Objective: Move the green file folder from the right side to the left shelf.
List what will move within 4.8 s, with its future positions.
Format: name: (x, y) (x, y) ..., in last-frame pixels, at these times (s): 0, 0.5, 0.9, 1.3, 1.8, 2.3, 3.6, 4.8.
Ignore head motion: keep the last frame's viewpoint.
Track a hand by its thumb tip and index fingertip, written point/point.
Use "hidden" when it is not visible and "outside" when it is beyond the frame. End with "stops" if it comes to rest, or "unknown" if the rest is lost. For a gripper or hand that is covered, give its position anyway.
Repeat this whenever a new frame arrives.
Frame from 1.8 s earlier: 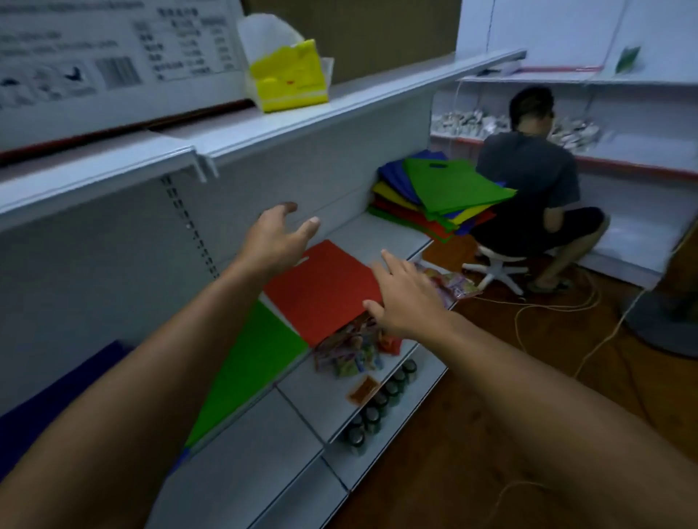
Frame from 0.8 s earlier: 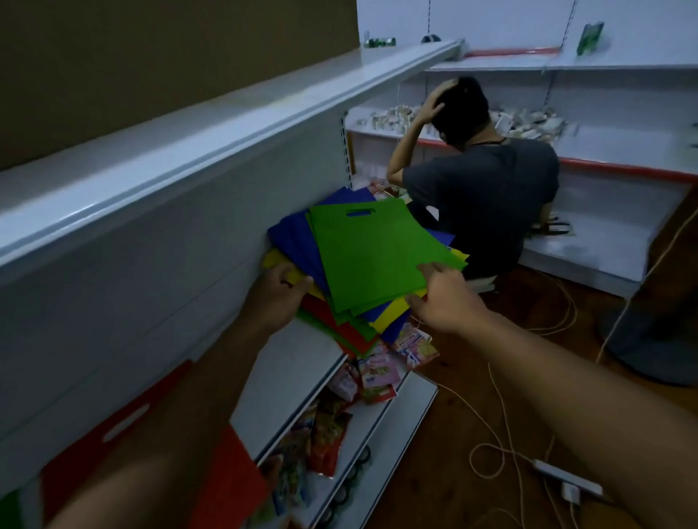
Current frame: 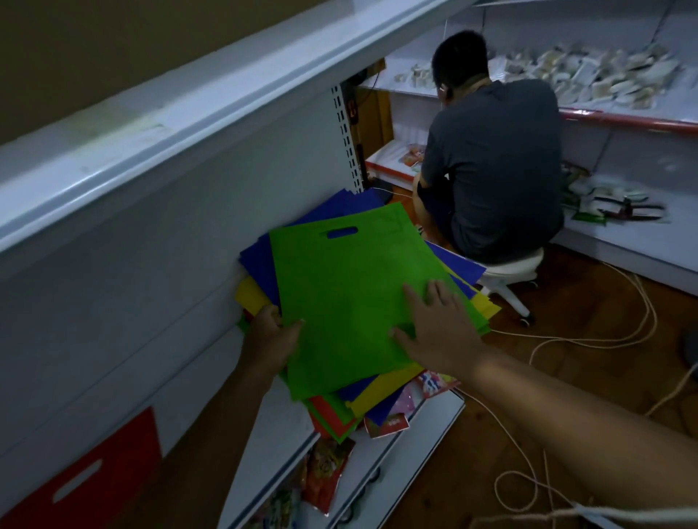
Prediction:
green file folder: (342, 300) (337, 320) (314, 309) (247, 404) outside outside outside outside
left hand: (302, 318)/(287, 308) (289, 308)/(286, 298) (258, 333)/(259, 307) (152, 379)/(148, 360) outside outside outside (299, 273)/(285, 259)
right hand: (389, 323)/(406, 276) (396, 347)/(390, 281) (384, 302)/(402, 255) (319, 344)/(298, 302) outside/(48, 509) outside outside (388, 312)/(413, 270)

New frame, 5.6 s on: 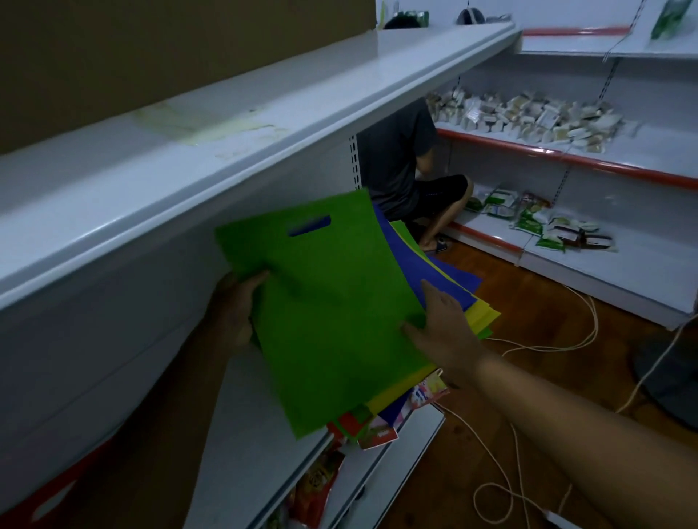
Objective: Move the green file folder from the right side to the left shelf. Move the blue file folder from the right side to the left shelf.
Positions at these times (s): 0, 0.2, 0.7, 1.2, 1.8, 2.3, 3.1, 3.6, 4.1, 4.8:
green file folder: (333, 311) (312, 313) outside outside hidden outside outside stops
blue file folder: (414, 267) (414, 267) (414, 267) (414, 267) (414, 267) (414, 267) (414, 267) (414, 267) (414, 267) (343, 299)
left hand: (269, 272)/(275, 261) (241, 276)/(250, 270) outside unknown
right hand: (398, 323)/(423, 279) (381, 315)/(387, 298) (234, 469)/(211, 421) outside outside outside outside (334, 430)/(343, 352) (397, 315)/(413, 278) (381, 311)/(397, 275)

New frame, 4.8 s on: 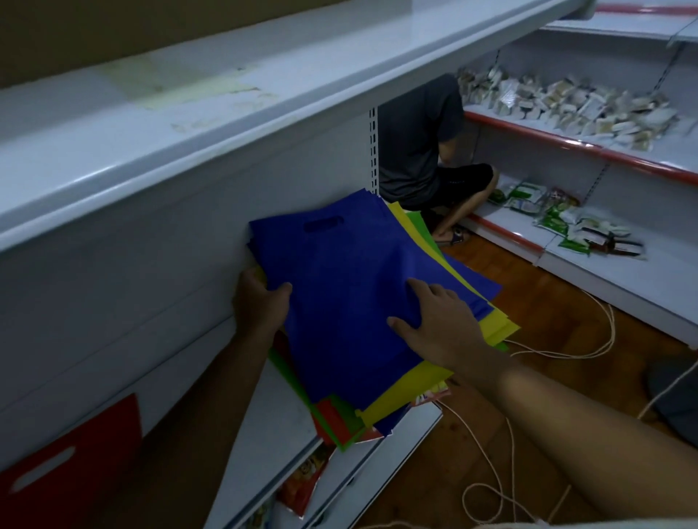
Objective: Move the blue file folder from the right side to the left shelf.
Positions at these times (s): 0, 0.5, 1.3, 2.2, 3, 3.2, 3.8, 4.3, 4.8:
blue file folder: (344, 300) (334, 309) (205, 472) hidden hidden outside outside outside outside
left hand: (292, 284)/(277, 277) (295, 285)/(289, 271) (38, 443)/outside unknown
right hand: (387, 313)/(408, 274) (387, 315)/(408, 282) (288, 430)/(275, 387) unknown

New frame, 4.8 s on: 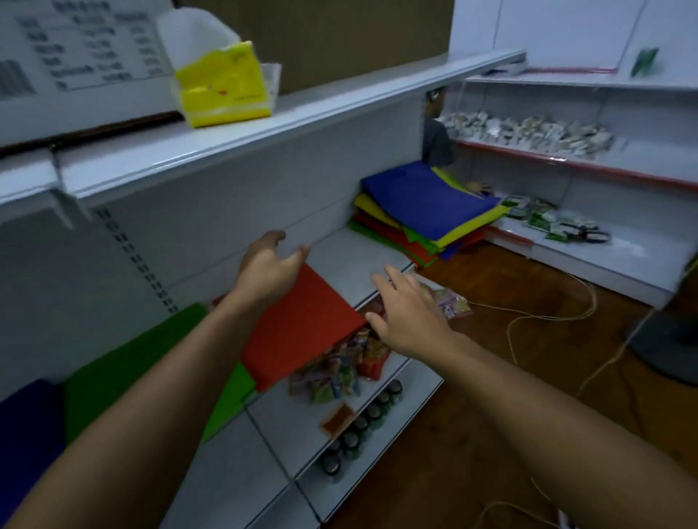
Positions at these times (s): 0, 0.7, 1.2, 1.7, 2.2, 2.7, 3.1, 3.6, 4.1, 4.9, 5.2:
blue file folder: (428, 200) (428, 200) (428, 200) (420, 208) (413, 194) (387, 219) (349, 244) (218, 379) outside outside outside
left hand: (308, 238)/(285, 228) (408, 164)/(386, 165) (400, 196)/(382, 199) (390, 193)/(372, 195) (387, 178)/(379, 172) (351, 190)/(319, 172) (301, 212)/(284, 197) (90, 389)/(46, 364) outside outside outside
right hand: (366, 308)/(374, 268) (467, 211)/(476, 190) (451, 203)/(460, 190) (450, 199)/(453, 185) (445, 195)/(454, 177) (426, 198)/(418, 188) (382, 216)/(378, 204) (259, 316)/(244, 292) outside (9, 480)/(23, 444) (16, 498)/(41, 462)

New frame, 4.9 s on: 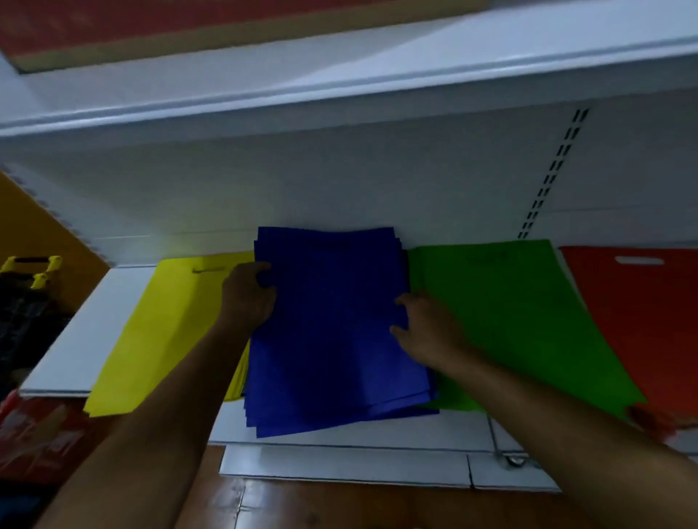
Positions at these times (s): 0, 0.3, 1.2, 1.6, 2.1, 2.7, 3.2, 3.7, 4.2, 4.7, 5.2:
blue file folder: (336, 327) (336, 331) (420, 292) stops
blue file folder: outside outside outside outside outside outside outside outside outside (671, 325) (383, 340)
left hand: (274, 290)/(267, 268) (298, 306)/(283, 286) (592, 197)/(552, 171) outside outside outside outside outside outside (568, 269)/(530, 225) (281, 305)/(265, 284)
right hand: (389, 323)/(395, 296) (376, 334)/(387, 313) (605, 329)/(640, 281) outside outside outside outside outside outside outside (450, 308)/(438, 276)

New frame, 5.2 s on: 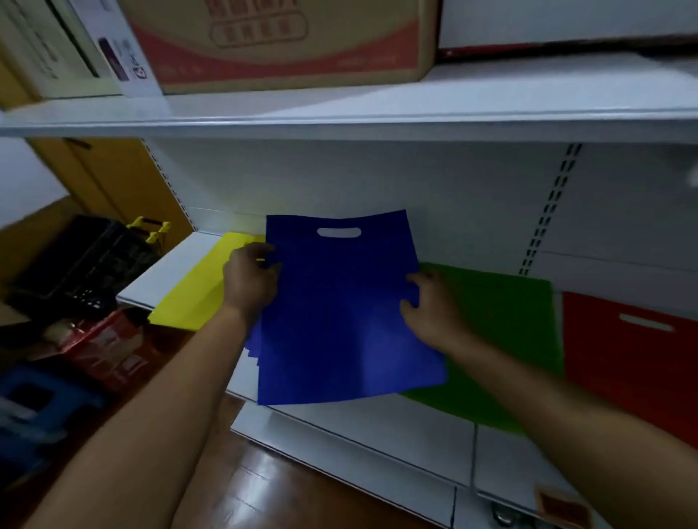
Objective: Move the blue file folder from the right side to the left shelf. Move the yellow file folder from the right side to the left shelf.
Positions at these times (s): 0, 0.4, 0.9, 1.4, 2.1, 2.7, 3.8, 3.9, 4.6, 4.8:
blue file folder: (344, 311) (324, 302) (331, 311) (331, 311) hidden hidden hidden hidden hidden hidden
left hand: (277, 266)/(272, 250) (291, 266)/(284, 255) (314, 279)/(302, 259) (482, 233)/(462, 209) outside outside outside outside outside outside
right hand: (401, 299)/(404, 275) (364, 300)/(375, 286) (362, 305)/(378, 280) (527, 320)/(553, 275) outside outside outside outside outside outside

